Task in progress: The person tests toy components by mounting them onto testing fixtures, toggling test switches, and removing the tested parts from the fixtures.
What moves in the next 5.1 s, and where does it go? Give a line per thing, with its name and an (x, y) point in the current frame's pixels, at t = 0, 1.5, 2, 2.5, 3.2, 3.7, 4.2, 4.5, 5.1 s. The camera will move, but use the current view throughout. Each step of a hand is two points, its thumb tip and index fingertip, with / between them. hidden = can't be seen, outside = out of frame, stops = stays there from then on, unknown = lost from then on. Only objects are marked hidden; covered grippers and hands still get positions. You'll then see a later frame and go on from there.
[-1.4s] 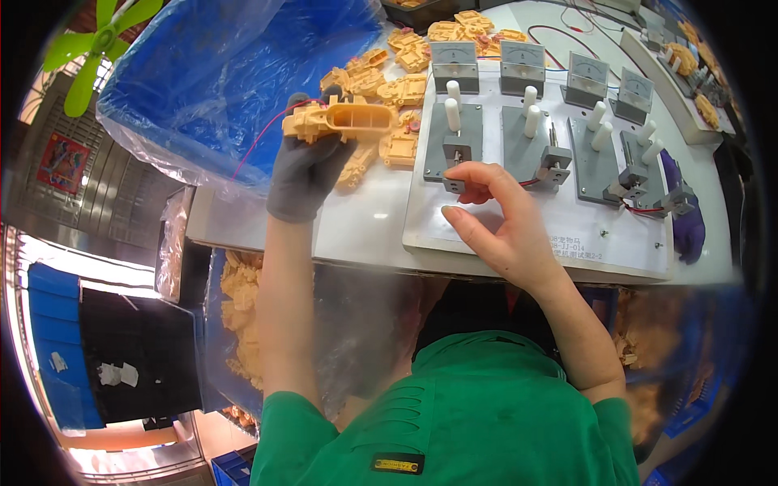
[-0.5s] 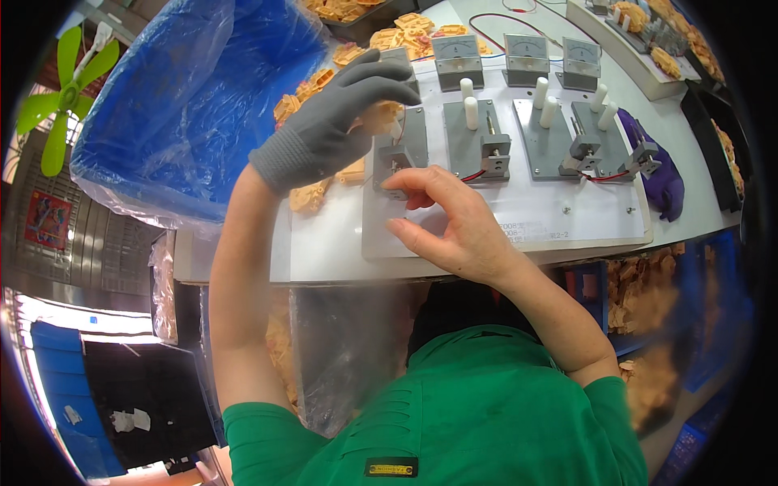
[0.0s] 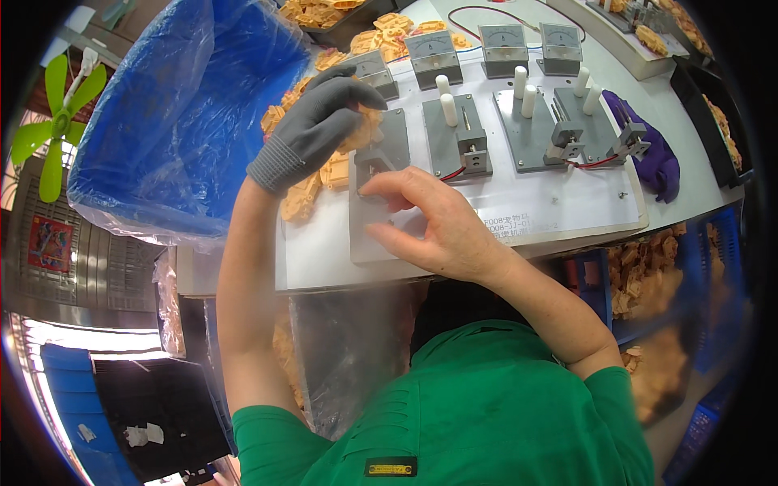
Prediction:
yellow plastic toy gearbox: (299, 199) (258, 175) (315, 99) (356, 60) (403, 74) (450, 99) stops
yellow plastic toy gearbox: hidden hidden hidden hidden hidden hidden (300, 159) (305, 156) (267, 195)
left hand: (352, 114)/(374, 102) (246, 191)/(263, 161) (330, 141)/(292, 73) (332, 28)/(379, 41) (396, 52)/(391, 41) (450, 99)/(458, 76) (275, 149)/(256, 131) (316, 180)/(295, 154) (262, 212)/(250, 196)
right hand: (374, 232)/(370, 191) (470, 182)/(480, 142) (468, 181)/(474, 145) (466, 185)/(468, 149) (457, 195)/(463, 174) (458, 197)/(463, 172) (474, 189)/(488, 148) (479, 186)/(488, 149) (556, 174)/(576, 140)

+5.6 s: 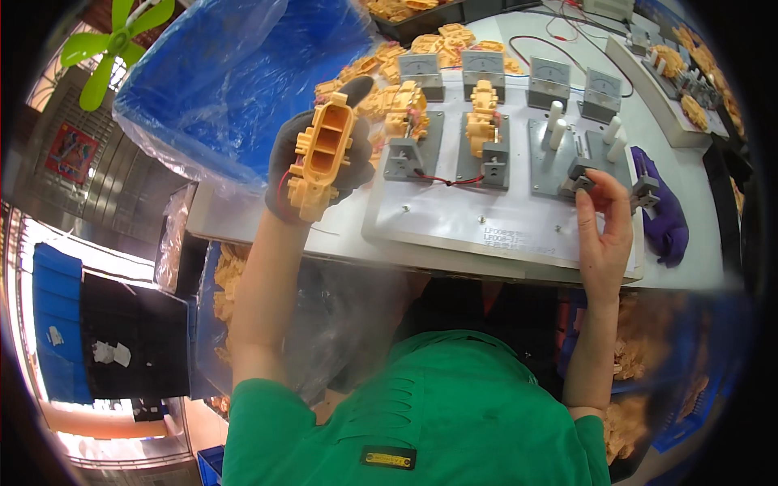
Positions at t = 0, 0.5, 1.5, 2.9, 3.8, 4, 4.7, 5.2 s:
yellow plastic toy gearbox: (320, 156) (472, 99) (561, 128) stops
yellow plastic toy gearbox: hidden hidden hidden (375, 69) (579, 50) (595, 71) (618, 124) (622, 145)
left hand: (315, 121)/(366, 85) (461, 81)/(478, 47) (490, 43)/(464, 24) (343, 73)/(371, 69) (574, 23)/(560, 30) (613, 64)/(585, 42) (640, 160)/(625, 129) (351, 61)/(345, 33)
right hand: (580, 195)/(588, 173) (565, 211)/(575, 196) (587, 201)/(606, 181) (647, 211)/(657, 194) (629, 215)/(641, 211) (629, 217)/(641, 211) (630, 216)/(641, 208) (639, 218)/(662, 203)

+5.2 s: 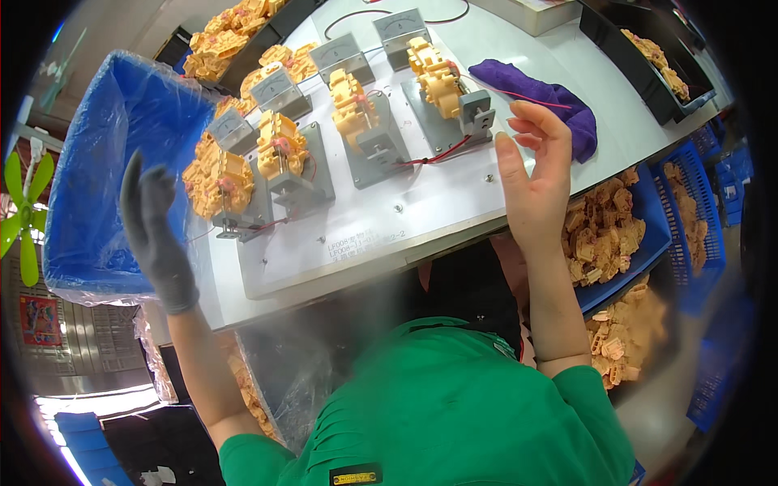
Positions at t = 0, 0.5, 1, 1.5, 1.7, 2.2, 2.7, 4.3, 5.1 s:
bunch of yellow toy gearboxes: (280, 66) (280, 66) (280, 66) (280, 66) (280, 66) (284, 72) (257, 103) (219, 125) hidden
left hand: (148, 184)/(141, 156) (184, 188)/(181, 178) (222, 172)/(219, 160) (247, 162)/(243, 151) (232, 187)/(226, 177) (224, 184)/(212, 185) (227, 182)/(214, 187) (247, 274)/(236, 258) (242, 273)/(242, 258)
right hand: (495, 141)/(520, 107) (517, 133)/(516, 134) (529, 137)/(521, 148) (562, 115)/(553, 133) outside (312, 66)/(332, 37) (269, 103)/(275, 85) (515, 156)/(507, 150) (498, 184)/(495, 161)

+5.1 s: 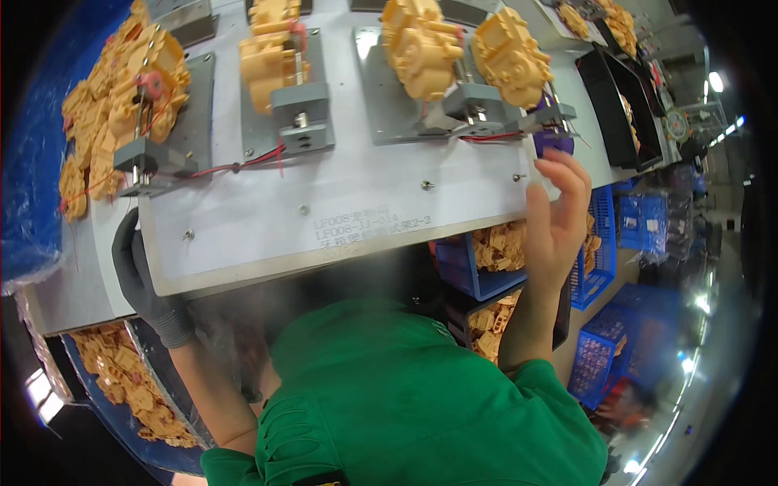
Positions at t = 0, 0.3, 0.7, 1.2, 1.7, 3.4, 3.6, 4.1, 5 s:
left hand: (134, 239)/(133, 214) (140, 242)/(136, 215) (146, 243)/(141, 215) (152, 244)/(149, 214) (161, 242)/(156, 215) (155, 249)/(150, 225) stops
right hand: (517, 185)/(525, 164) (442, 197)/(444, 178) (397, 223)/(402, 188) (336, 214)/(331, 200) (351, 207)/(347, 192) (218, 243)/(209, 234) (216, 243)/(211, 233) (217, 245)/(205, 230) (224, 252)/(209, 244)

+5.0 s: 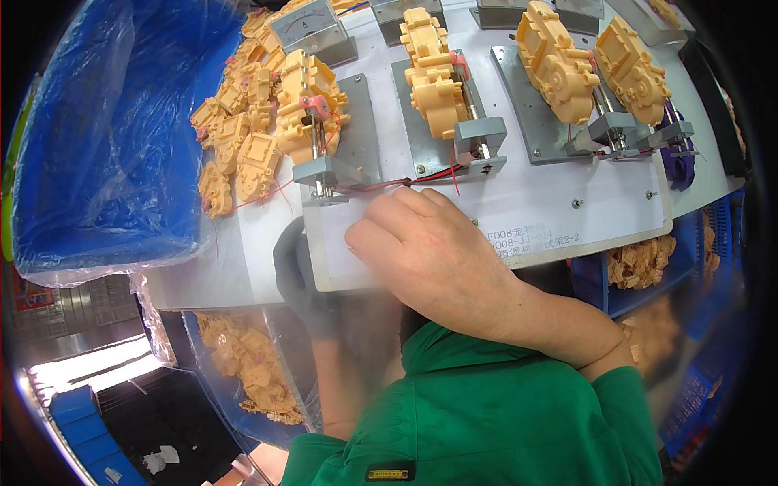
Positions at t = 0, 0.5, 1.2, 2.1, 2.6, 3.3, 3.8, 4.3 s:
yellow plastic toy gearbox: (309, 107) (309, 107) (180, 121) hidden hidden hidden hidden hidden
left hand: (315, 245)/(299, 223) (264, 98)/(253, 75) (149, 102)/(166, 68) (258, 413)/(254, 414) (271, 327)/(245, 322) (229, 379)/(224, 381) (341, 244)/(327, 213) (326, 261)/(326, 227)
right hand: (389, 256)/(376, 248) (348, 245)/(334, 174) (360, 272)/(337, 216) (547, 174)/(535, 141) (556, 168)/(545, 140) (536, 215)/(530, 185) (489, 218)/(487, 203) (489, 212)/(488, 204)

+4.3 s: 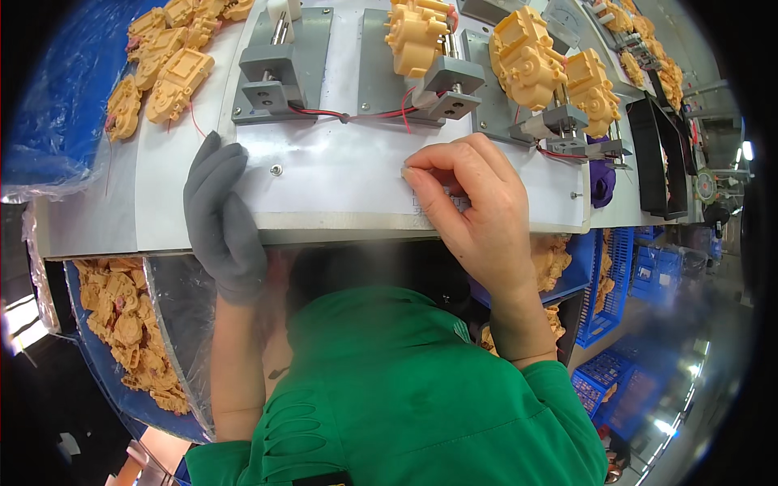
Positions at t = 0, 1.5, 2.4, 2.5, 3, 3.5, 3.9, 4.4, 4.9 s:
right hand: (418, 174)/(421, 165) (417, 175)/(416, 162) (417, 174)/(416, 162) (417, 174)/(416, 162) (415, 176)/(414, 163) (418, 178)/(417, 163) (410, 187)/(416, 172) (413, 182)/(416, 172) (409, 189)/(417, 173)

